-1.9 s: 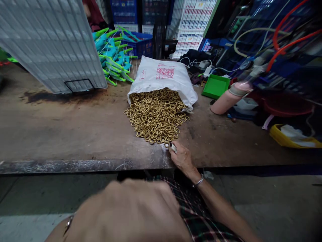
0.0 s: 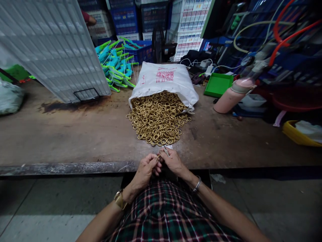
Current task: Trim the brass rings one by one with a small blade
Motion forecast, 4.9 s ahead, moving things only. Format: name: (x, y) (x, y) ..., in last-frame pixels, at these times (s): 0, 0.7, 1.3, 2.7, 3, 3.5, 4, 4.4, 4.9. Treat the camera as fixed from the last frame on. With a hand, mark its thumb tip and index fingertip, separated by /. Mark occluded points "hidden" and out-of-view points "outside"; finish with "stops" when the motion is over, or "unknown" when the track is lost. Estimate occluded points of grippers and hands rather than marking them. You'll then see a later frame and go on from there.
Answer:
small blade with white handle: (166, 152) (160, 159) (164, 146) (161, 144) (157, 148) (158, 146) (153, 153) (154, 151) (147, 144)
brass ring: (159, 157) (156, 156) (152, 158) hidden hidden hidden hidden hidden hidden
brass ring: hidden hidden hidden (151, 148) (149, 150) (150, 152) (148, 151) (152, 155) (138, 166)
left hand: (159, 158)/(159, 161) (157, 156)/(156, 160) (150, 155)/(151, 158) (150, 150)/(151, 153) (150, 152)/(152, 154) (148, 151)/(149, 157) (148, 150)/(148, 154) (150, 154)/(151, 161) (140, 153)/(142, 153)
right hand: (161, 151)/(161, 157) (164, 162)/(158, 161) (165, 147)/(161, 143) (153, 144)/(153, 145) (150, 148)/(152, 152) (152, 146)/(152, 151) (156, 157)/(151, 156) (157, 154)/(153, 152) (151, 146)/(147, 143)

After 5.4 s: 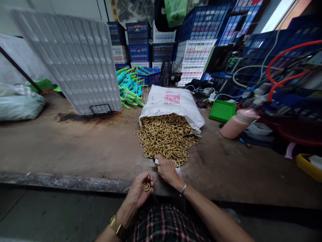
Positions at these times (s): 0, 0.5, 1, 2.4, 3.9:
small blade with white handle: (156, 161) (165, 165) (165, 165) (158, 173) (161, 160)
left hand: (149, 171)/(149, 177) (158, 169)/(161, 165) (157, 167)/(156, 171) (156, 172)/(156, 178) (163, 165)/(161, 164)
right hand: (160, 163)/(157, 161) (159, 167)/(162, 172) (158, 165)/(161, 172) (163, 176)/(157, 172) (161, 163)/(160, 162)

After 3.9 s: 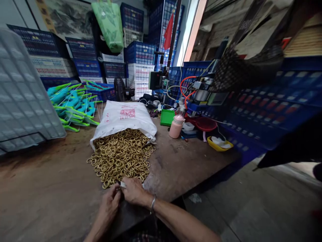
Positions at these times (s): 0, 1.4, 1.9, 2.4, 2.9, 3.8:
small blade with white handle: (122, 184) (125, 185) (125, 189) (121, 199) (121, 199) (119, 202)
brass ring: hidden (115, 192) (116, 192) (113, 194) (113, 198) (111, 202)
left hand: (123, 190)/(122, 190) (114, 195)/(116, 200) (112, 197)/(114, 205) (110, 199)/(112, 204) (110, 199)/(112, 206) (109, 204)/(109, 212)
right hand: (122, 188)/(122, 187) (118, 187)/(120, 194) (117, 189)/(118, 195) (127, 202)/(120, 202) (125, 200)/(119, 199) (123, 204)/(116, 206)

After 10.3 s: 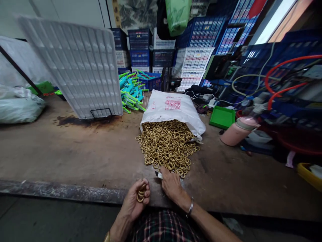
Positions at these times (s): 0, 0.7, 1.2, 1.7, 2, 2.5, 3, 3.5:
small blade with white handle: (159, 175) (160, 175) (159, 173) (158, 174) (159, 176) (157, 178) (155, 168) (157, 169)
left hand: (144, 181)/(146, 182) (150, 178)/(149, 180) (152, 179)/(152, 183) (151, 180)/(151, 185) (152, 179)/(151, 184) (154, 183)/(153, 188) (147, 181)/(149, 186) (146, 182)/(145, 184)
right hand: (166, 177)/(161, 174) (153, 179)/(155, 182) (152, 175)/(155, 182) (152, 176)/(154, 181) (158, 178)/(155, 181) (162, 183)/(157, 181) (158, 169)/(157, 165) (160, 171)/(158, 168)

